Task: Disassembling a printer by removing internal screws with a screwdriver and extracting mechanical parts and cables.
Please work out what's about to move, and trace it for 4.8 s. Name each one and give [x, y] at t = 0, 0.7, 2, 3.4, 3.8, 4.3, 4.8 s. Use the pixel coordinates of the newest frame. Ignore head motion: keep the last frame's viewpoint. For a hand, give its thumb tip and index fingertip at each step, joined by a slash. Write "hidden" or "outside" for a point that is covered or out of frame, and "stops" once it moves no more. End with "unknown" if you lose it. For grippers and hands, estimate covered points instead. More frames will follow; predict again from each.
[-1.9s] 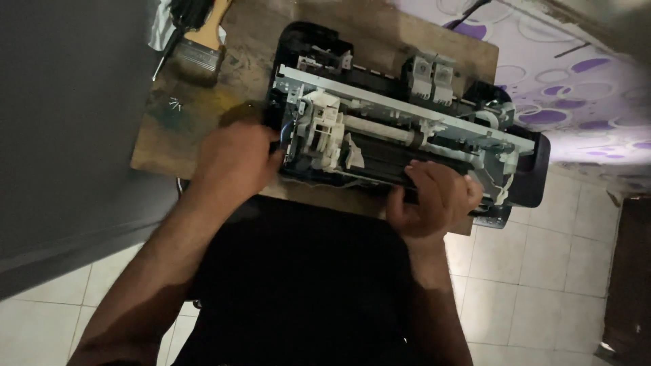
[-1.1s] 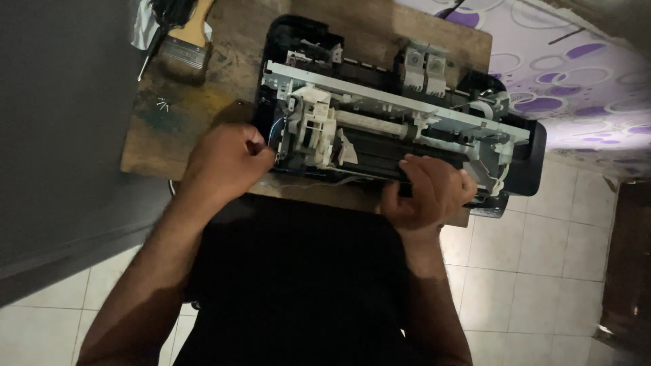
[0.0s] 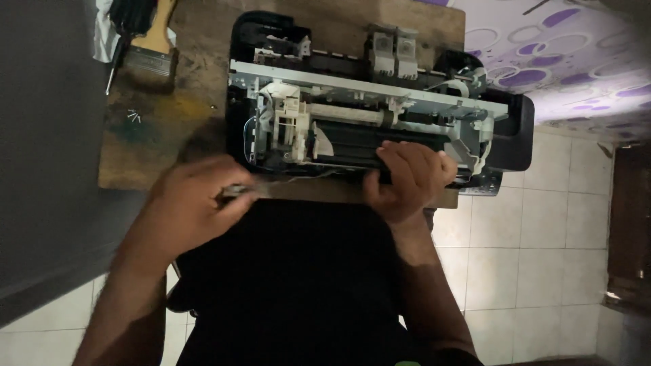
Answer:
grey ribbon cable: [320, 176] [346, 205] [480, 155] [445, 214] [434, 210] [430, 188] [437, 190]
left hand: [253, 200]/[256, 191] [302, 266]/[298, 264] [352, 189]/[339, 192] [368, 226]/[358, 230] [327, 251]/[344, 233] [314, 208]/[311, 188] [336, 225]/[324, 202]
right hand: [377, 163]/[374, 151] [358, 174]/[378, 155] [383, 175]/[388, 167] [456, 192]/[456, 189] [472, 199]/[497, 174] [489, 205]/[507, 163] [495, 215]/[515, 151]

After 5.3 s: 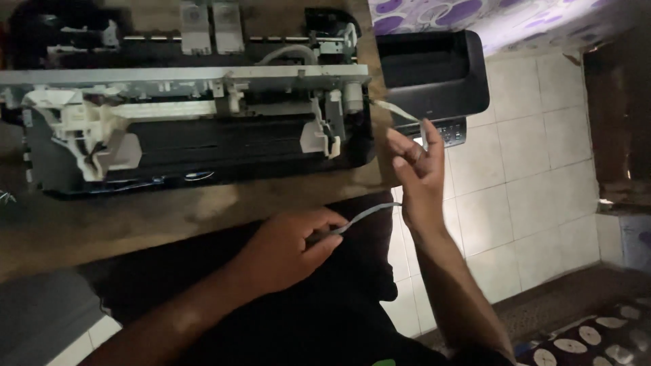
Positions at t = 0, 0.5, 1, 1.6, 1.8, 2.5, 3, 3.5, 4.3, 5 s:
grey ribbon cable: [397, 201] [463, 146] [413, 114] [388, 108] [393, 104] [407, 101] [389, 104] [393, 106] [389, 104] [387, 104]
left hand: [341, 233]/[348, 219] [371, 177]/[377, 163] [382, 94]/[366, 88] [374, 116]/[356, 116] [366, 103]/[356, 98] [388, 98]/[365, 111] [389, 100]/[364, 111] [389, 99]/[363, 113] [375, 107]/[361, 112] [370, 105]/[368, 109]
right hand: [401, 159]/[426, 122] [469, 155]/[465, 144] [424, 129]/[419, 129] [384, 108]/[399, 106] [399, 122]/[404, 109] [442, 117]/[438, 124] [376, 142]/[380, 145] [392, 109]/[401, 115] [384, 96]/[401, 105] [427, 105]/[427, 103]

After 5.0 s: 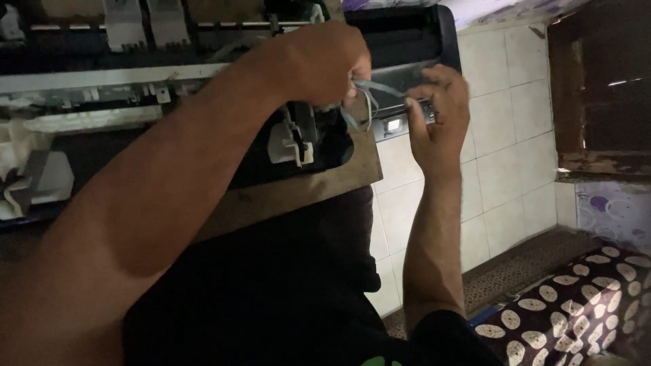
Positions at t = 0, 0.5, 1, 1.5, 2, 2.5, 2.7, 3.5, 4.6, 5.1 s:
grey ribbon cable: [368, 97] [367, 99] [370, 93] [369, 98] [372, 96] [368, 101] [368, 102] [365, 108] [359, 118] [356, 122]
left hand: [351, 99]/[349, 103] [351, 97]/[347, 94] [354, 92]/[338, 77] [353, 98]/[359, 86] [354, 98]/[354, 92] [354, 95]/[360, 88] [354, 97]/[362, 88] [359, 99]/[360, 99] [380, 75]/[403, 40] unknown
right hand: [411, 97]/[410, 94] [386, 83]/[382, 89] [352, 117]/[386, 84] [405, 155]/[395, 138] [383, 109]/[377, 111] [374, 110]/[370, 99] [372, 115]/[367, 104] [355, 117]/[353, 114] [362, 141]/[369, 90] [401, 198]/[407, 182]

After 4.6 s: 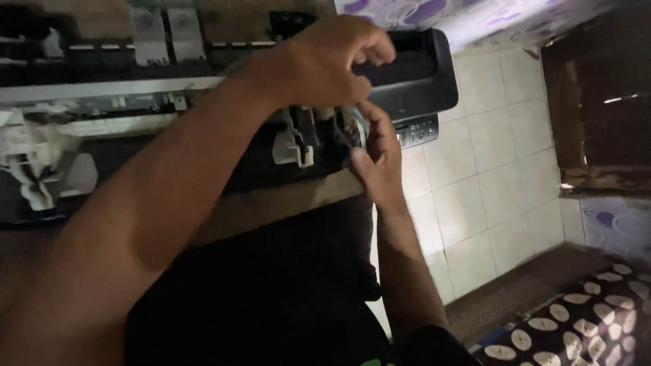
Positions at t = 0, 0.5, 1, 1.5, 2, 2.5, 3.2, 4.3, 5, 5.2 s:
open printer chassis: [158, 107] [158, 107] [158, 107] [164, 106] [244, 150] [283, 159] [365, 138] [334, 154] [180, 105] [183, 106]
grey ribbon cable: [351, 127] outside stops
right hand: [354, 147]/[361, 103] [392, 201]/[398, 185] unknown

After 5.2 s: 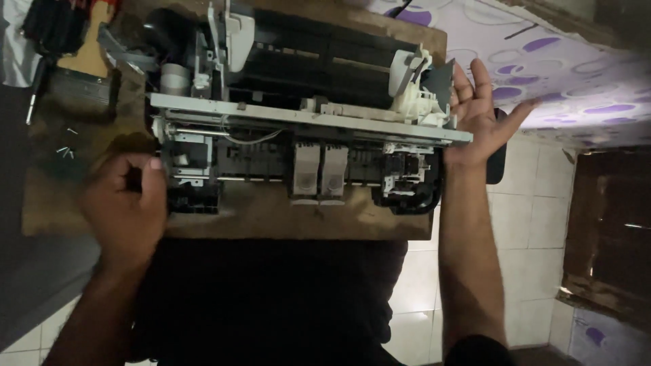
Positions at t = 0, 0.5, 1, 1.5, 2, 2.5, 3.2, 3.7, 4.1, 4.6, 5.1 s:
black and red multi-bit screwdriver: [56, 25] [56, 25] [56, 25] [56, 25] [56, 25] [56, 25] [56, 25] [56, 25] [56, 25] [65, 43] [63, 23]
left hand: [149, 161]/[156, 172] [140, 159]/[149, 173] [142, 161]/[151, 173] [148, 166]/[141, 156] [314, 209]/[309, 193] [235, 195]/[235, 176] [110, 207]/[98, 212] [150, 198]/[113, 184] [154, 196]/[143, 169] [70, 104]/[38, 80] [84, 55]/[38, 63]
right hand: [486, 137]/[479, 63] [524, 107]/[466, 66] [331, 207]/[347, 181] [351, 180]/[340, 162] [339, 202]/[362, 154] [317, 220]/[317, 195] [406, 237]/[472, 204] [495, 191]/[487, 153] [487, 189]/[480, 151] stops

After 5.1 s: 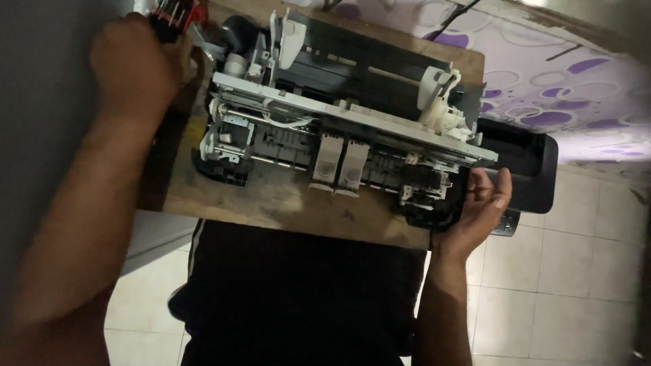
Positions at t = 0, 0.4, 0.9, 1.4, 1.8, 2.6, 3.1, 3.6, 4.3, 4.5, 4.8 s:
black and red multi-bit screwdriver: [171, 18] [115, 11] [264, 127] [472, 265] [603, 244] [530, 211] [531, 210] [529, 205] [530, 200] [531, 196] [506, 195]
crumpled white cloth: [142, 6] [152, 39] [173, 50] hidden hidden hidden hidden hidden hidden hidden hidden
left hand: [180, 41]/[146, 41] [129, 32]/[99, 16] [236, 189]/[268, 150] [435, 282]/[451, 234] [360, 243]/[376, 235] [367, 229]/[379, 223] [366, 229]/[377, 224] [367, 227]/[376, 224] [358, 236]/[371, 225] [357, 235]/[370, 225] [419, 235]/[440, 227]
right hand: [504, 203]/[506, 172] [506, 203]/[506, 176] [510, 202]/[516, 181] [475, 289]/[467, 236] [591, 250]/[607, 218] [514, 212]/[531, 184] [514, 210]/[530, 181] [511, 208]/[527, 179] [542, 216]/[574, 189] [529, 214]/[557, 180] [535, 217]/[528, 170]

